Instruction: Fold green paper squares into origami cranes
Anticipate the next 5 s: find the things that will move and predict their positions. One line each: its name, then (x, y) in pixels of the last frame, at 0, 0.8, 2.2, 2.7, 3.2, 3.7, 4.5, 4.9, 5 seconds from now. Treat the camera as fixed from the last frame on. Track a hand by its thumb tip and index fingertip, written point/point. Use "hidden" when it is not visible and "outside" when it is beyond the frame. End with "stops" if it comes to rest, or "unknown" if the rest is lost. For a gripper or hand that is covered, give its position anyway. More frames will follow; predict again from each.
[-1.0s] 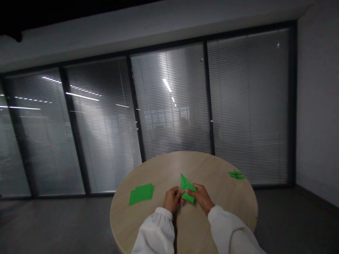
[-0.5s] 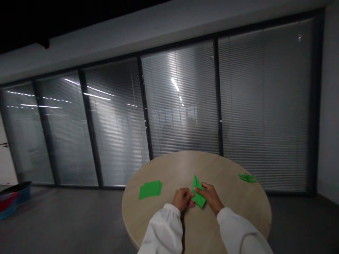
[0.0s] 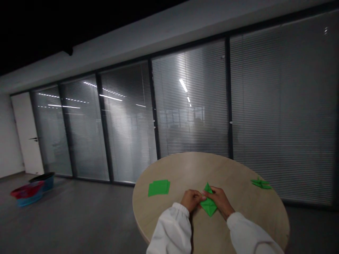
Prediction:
partly folded green origami paper: (209, 202) (207, 207) (207, 196) (200, 195) (200, 194) (199, 192) (195, 193) stops
left hand: (207, 198)/(204, 202) (206, 196)/(203, 202) (204, 199)/(206, 188) (199, 187)/(199, 190) (198, 186)/(199, 190) (197, 184)/(197, 186) (191, 181)/(194, 184) (193, 181)/(195, 185) (195, 183)/(195, 188)
right hand: (203, 192)/(206, 196) (204, 186)/(205, 192) (213, 180)/(210, 185) (202, 190)/(204, 184) (205, 194)/(205, 182) (204, 188)/(203, 186) (204, 193)/(196, 188) stops

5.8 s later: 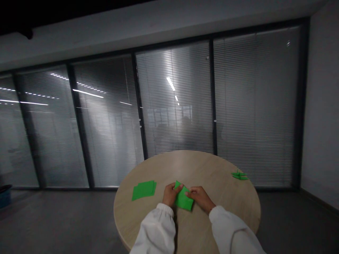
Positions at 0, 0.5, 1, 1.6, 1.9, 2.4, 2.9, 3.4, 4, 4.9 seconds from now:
partly folded green origami paper: (184, 198) (184, 199) (183, 200) (183, 200) (183, 200) (183, 200) (184, 202) (185, 202) (186, 199) (189, 202)
left hand: (185, 185)/(183, 191) (184, 184)/(184, 188) (181, 182)/(182, 187) (178, 179)/(182, 186) (184, 185)/(183, 189) (185, 187)/(183, 189) (187, 191)/(181, 192) (187, 191)/(181, 192) (185, 189)/(182, 186) (189, 193)/(186, 198)
right hand: (186, 193)/(188, 198) (185, 196)/(189, 200) (185, 197)/(188, 200) (185, 197)/(188, 200) (186, 197)/(188, 200) (186, 197)/(188, 200) (186, 196)/(187, 199) (187, 194)/(188, 198) (190, 190)/(189, 192) (189, 187)/(190, 190)

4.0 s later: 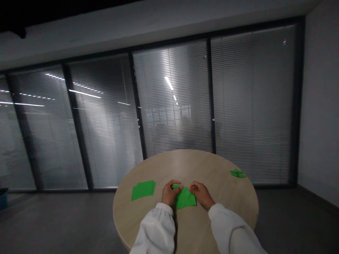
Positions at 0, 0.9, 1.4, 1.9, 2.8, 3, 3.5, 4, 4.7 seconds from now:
partly folded green origami paper: (185, 198) (188, 201) (191, 195) (190, 190) (182, 185) (182, 184) (185, 184) (186, 188) (186, 188)
left hand: (184, 188)/(181, 185) (188, 191)/(185, 197) (187, 190)/(186, 197) (184, 186)/(184, 192) (180, 183)/(181, 188) (181, 184)/(182, 188) (186, 188)/(186, 188) (189, 191)/(189, 192) (188, 191)/(188, 193)
right hand: (189, 189)/(188, 191) (188, 186)/(189, 189) (191, 182)/(191, 186) unknown

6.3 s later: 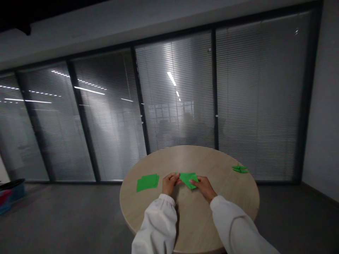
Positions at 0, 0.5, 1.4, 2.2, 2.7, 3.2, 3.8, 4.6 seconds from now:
left hand: (180, 174)/(179, 176) (180, 174)/(179, 177) (177, 173)/(176, 178) (181, 174)/(180, 179) (184, 177)/(183, 181) (186, 179)/(184, 184) (189, 181)/(188, 187) (189, 181)/(187, 189)

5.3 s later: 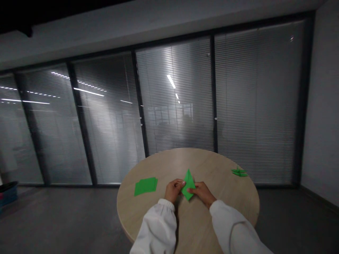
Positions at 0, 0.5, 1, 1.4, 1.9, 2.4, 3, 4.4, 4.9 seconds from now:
partly folded green origami paper: (189, 186) (186, 190) (185, 195) (184, 200) (184, 199) (184, 196) (185, 189) (186, 181) (187, 188)
left hand: (186, 183)/(185, 186) (187, 184)/(185, 188) (185, 182)/(182, 187) (184, 181)/(183, 185) (181, 179)/(182, 184) (182, 179)/(183, 182) (183, 180)/(183, 187) (181, 180)/(183, 180) (186, 183)/(184, 188)
right hand: (187, 190)/(186, 190) (186, 194)/(185, 195) (185, 200)/(186, 201) (186, 205)/(187, 206) (186, 206)/(186, 207) (185, 201)/(185, 202) (185, 193)/(185, 193) (191, 181)/(188, 184) (189, 186)/(189, 181)

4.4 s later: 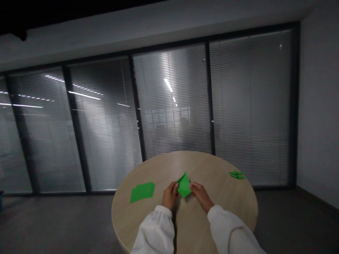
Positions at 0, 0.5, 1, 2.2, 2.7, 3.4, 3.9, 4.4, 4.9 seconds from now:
partly folded green origami paper: (184, 186) (186, 193) (184, 192) (183, 193) (182, 191) (183, 193) (182, 190) (180, 188) (180, 187)
left hand: (179, 184)/(181, 184) (184, 188)/(182, 193) (179, 185)/(177, 192) (182, 189)/(181, 189) (184, 190)/(182, 192) (184, 190)/(181, 196) (182, 187)/(181, 192) (178, 184)/(178, 186) (182, 190)/(180, 187)
right hand: (189, 185)/(187, 188) (188, 191)/(187, 186) (189, 186)/(187, 186) (189, 186)/(188, 183) (188, 187)/(187, 184) (190, 193)/(188, 192) (189, 189)/(187, 187) (188, 194)/(181, 184) (185, 192)/(182, 186)

